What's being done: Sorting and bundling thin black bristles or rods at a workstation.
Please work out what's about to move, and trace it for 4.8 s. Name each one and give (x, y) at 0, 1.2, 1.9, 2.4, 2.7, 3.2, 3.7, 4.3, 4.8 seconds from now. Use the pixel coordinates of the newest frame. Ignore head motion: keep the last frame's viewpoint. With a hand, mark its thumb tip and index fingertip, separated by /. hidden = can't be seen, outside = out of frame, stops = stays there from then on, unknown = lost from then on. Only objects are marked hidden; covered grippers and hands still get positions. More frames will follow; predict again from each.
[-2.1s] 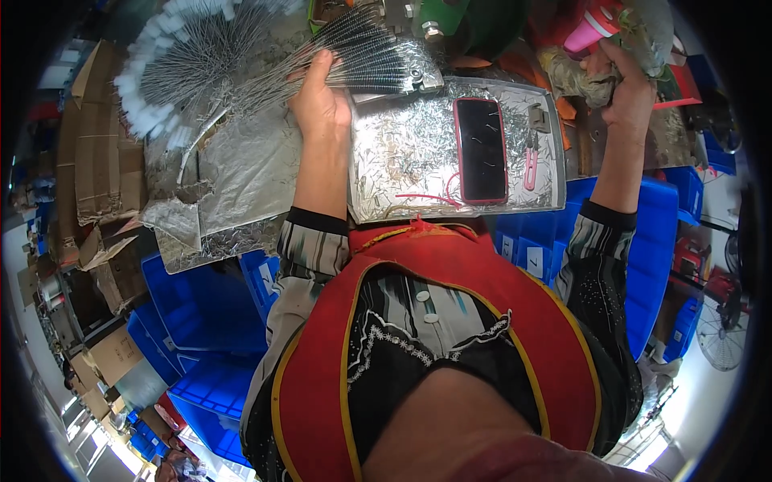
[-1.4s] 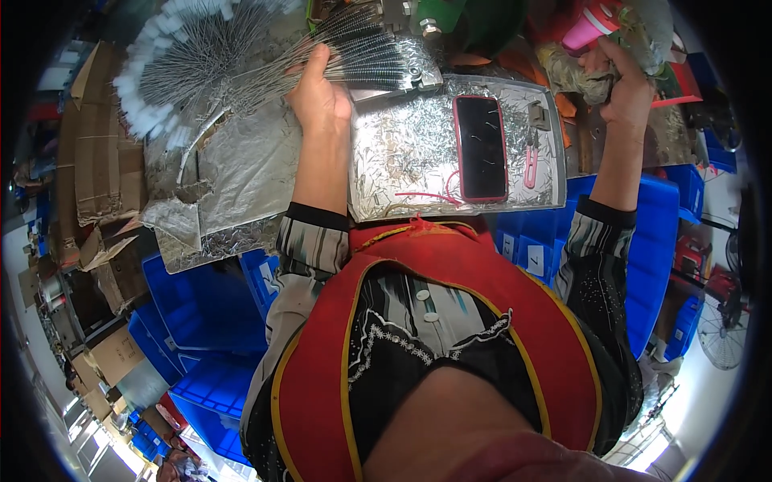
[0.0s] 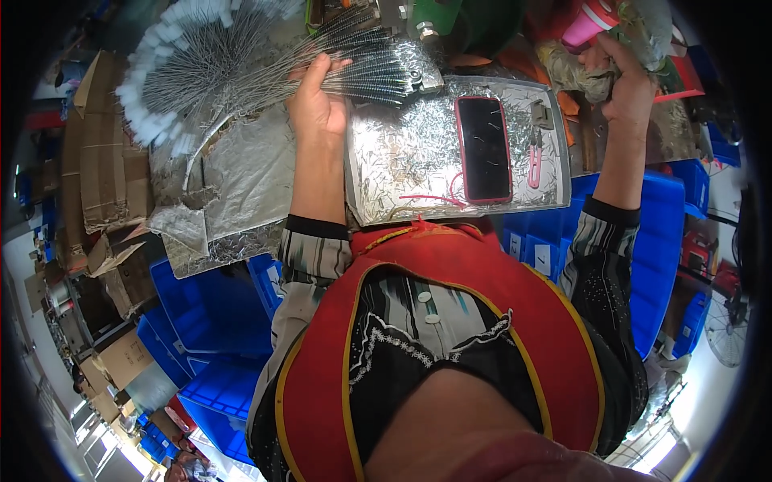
left hand: (326, 58)/(315, 53) (328, 57)/(311, 58) (318, 55)/(315, 53) (317, 54)/(314, 50) (313, 61)/(313, 56) (316, 57)/(314, 55) (320, 56)/(313, 55) (309, 57)/(310, 52) (315, 56)/(310, 50)

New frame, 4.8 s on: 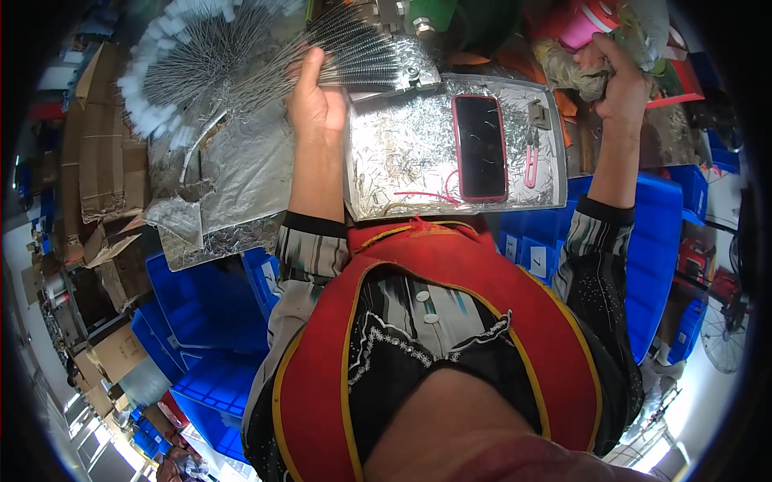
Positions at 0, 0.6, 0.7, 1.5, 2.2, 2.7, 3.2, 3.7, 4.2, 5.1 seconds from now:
left hand: (315, 51)/(310, 45) (330, 62)/(322, 49) (331, 62)/(322, 49) (330, 49)/(322, 43) (323, 51)/(320, 46) (313, 54)/(316, 49) (314, 54)/(316, 53) (319, 58)/(317, 56) (323, 58)/(321, 54) (318, 53)/(320, 49)
right hand: (602, 42)/(597, 54) (603, 40)/(599, 55) (603, 40)/(599, 56) (605, 40)/(602, 55) (605, 42)/(597, 49) (603, 40)/(601, 58) (601, 39)/(601, 61) (608, 45)/(595, 36) (596, 51)/(588, 50) (603, 41)/(596, 54)

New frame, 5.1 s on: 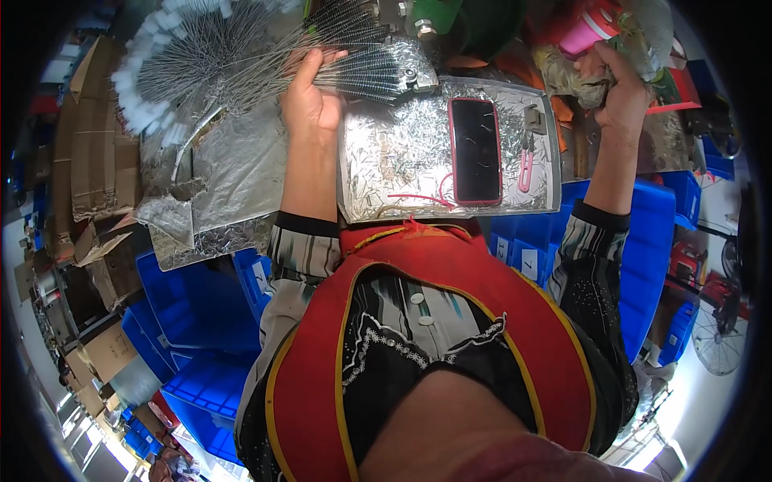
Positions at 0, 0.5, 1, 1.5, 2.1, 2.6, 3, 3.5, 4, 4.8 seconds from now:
cloth-wrapped press lever with pink cup: (587, 70) (591, 69) (590, 70) (592, 69) (590, 69) (579, 70) (568, 67) (568, 67) (568, 67) (575, 67)
left hand: (315, 51)/(318, 47) (308, 53)/(310, 51) (311, 50)/(308, 50) (307, 52)/(307, 50) (314, 45)/(313, 43) (315, 44)/(311, 43) (324, 49)/(320, 40) (324, 48)/(311, 43) (328, 48)/(317, 40) (333, 40)/(321, 32)
right hand: (604, 49)/(596, 61) (604, 50)/(595, 57) (607, 50)/(600, 59) (612, 46)/(606, 57) (609, 51)/(598, 55) (588, 58)/(581, 51) (578, 59)/(571, 62) (578, 60)/(571, 61) (577, 60)/(570, 63) (589, 56)/(584, 62)

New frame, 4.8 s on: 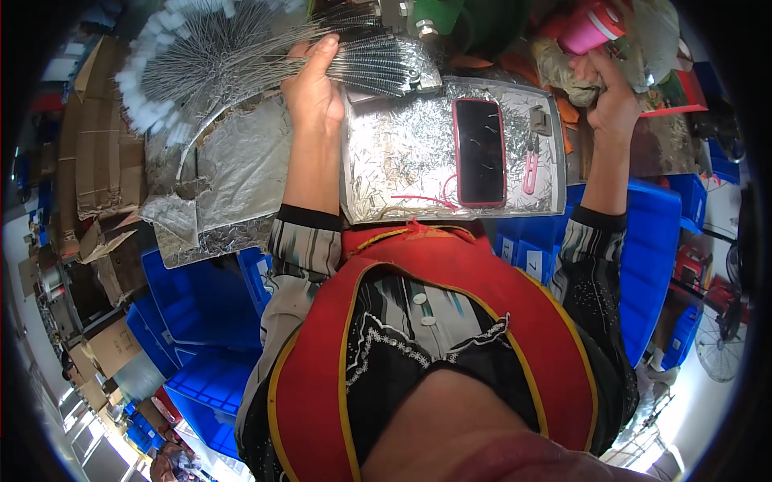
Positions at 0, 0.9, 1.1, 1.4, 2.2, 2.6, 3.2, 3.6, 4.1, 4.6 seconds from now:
cloth-wrapped press lever with pink cup: (580, 69) (572, 69) (576, 70) (577, 70) (607, 72) (597, 71) (575, 67) (599, 71) stops
left hand: (337, 41)/(324, 33) (329, 48)/(314, 40) (324, 45)/(310, 41) (325, 44)/(309, 41) (328, 49)/(310, 44) (330, 45)/(312, 41) stops
right hand: (595, 58)/(590, 64) (583, 60)/(581, 65) (585, 62)/(579, 63) (586, 61)/(581, 64) (621, 49)/(610, 40) (612, 50)/(608, 67) (591, 61)/(583, 56) (614, 46)/(606, 56) (610, 49)/(606, 65) (616, 48)/(608, 52)

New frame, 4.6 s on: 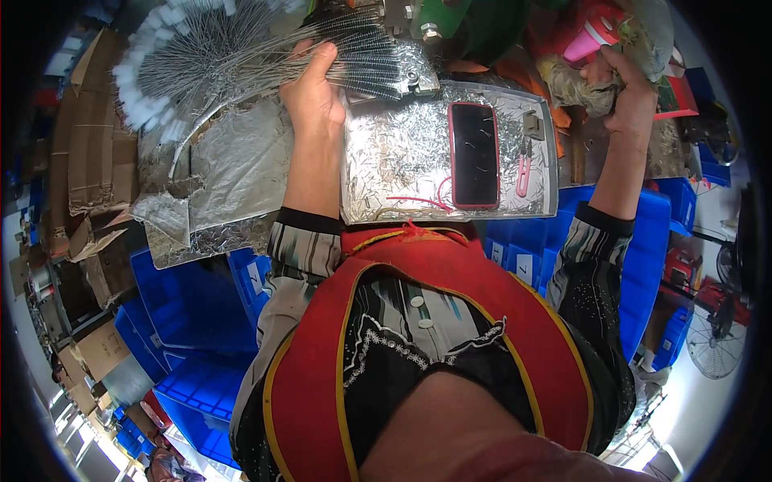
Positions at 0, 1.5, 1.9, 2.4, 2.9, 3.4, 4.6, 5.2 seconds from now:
cloth-wrapped press lever with pink cup: (594, 76) (590, 76) (588, 76) (594, 74) (593, 74) (592, 75) (588, 75) (571, 73)
right hand: (609, 53)/(601, 57) (604, 51)/(602, 70) (605, 52)/(601, 70) (613, 50)/(607, 60) (609, 49)/(602, 56) (607, 55)/(597, 53) (606, 53)/(600, 67) (585, 64)/(577, 60)

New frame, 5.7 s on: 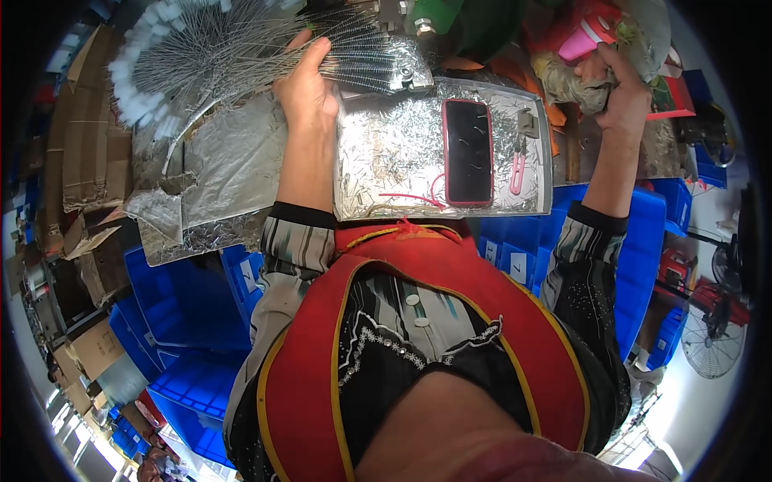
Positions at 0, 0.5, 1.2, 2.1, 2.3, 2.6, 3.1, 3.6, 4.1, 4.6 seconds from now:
cloth-wrapped press lever with pink cup: (587, 74) (586, 74) (586, 73) (586, 73) (569, 72) (585, 72) stops
right hand: (605, 51)/(594, 59) (601, 52)/(598, 68) (602, 51)/(595, 65) (601, 55)/(592, 55) (585, 64)/(578, 56) (600, 51)/(593, 63) (607, 50)/(602, 64) (602, 57)/(590, 50) (605, 56)/(594, 46) (602, 53)/(595, 66)

